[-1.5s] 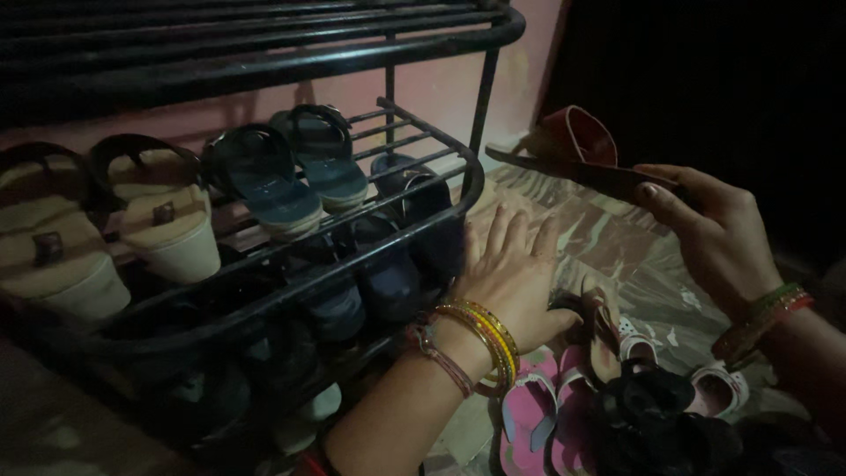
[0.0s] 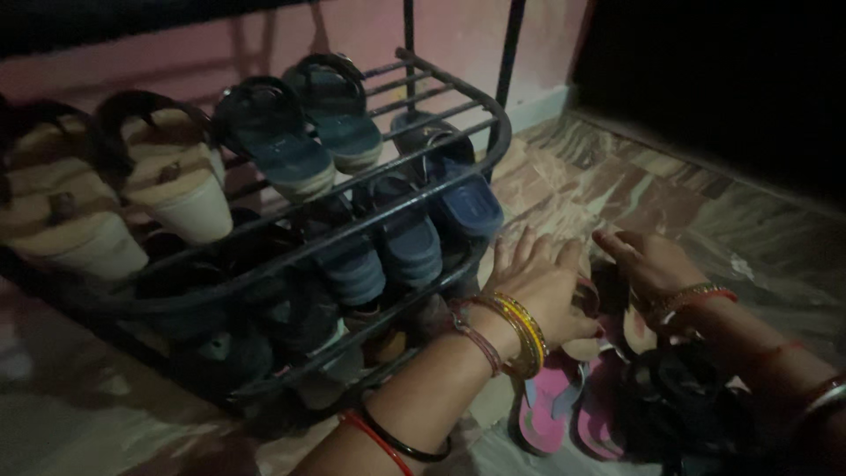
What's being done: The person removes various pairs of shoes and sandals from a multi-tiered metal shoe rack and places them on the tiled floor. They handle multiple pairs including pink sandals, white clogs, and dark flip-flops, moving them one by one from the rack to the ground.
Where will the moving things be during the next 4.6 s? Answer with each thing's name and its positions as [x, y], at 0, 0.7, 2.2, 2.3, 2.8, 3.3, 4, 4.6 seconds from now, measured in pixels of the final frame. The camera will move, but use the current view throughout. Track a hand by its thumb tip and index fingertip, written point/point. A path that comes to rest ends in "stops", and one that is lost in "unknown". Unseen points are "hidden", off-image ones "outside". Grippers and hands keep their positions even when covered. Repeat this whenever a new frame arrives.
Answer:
dark teal sandal: [338, 114] [338, 114] [368, 114] [374, 115] [393, 106] [550, 141] [726, 231] [734, 293]
left hand: [595, 333]/[570, 238] [547, 248]/[504, 149] [421, 219]/[376, 129] [425, 213]/[377, 127] [454, 209]/[419, 107] [563, 258]/[553, 136] [636, 358]/[640, 259] [661, 368]/[648, 274]
right hand: [601, 231]/[609, 244] [536, 217]/[537, 188] [408, 169]/[395, 134] [415, 169]/[412, 140] [460, 166]/[462, 132] [633, 189]/[632, 157] [784, 248]/[792, 236] [765, 292]/[784, 282]

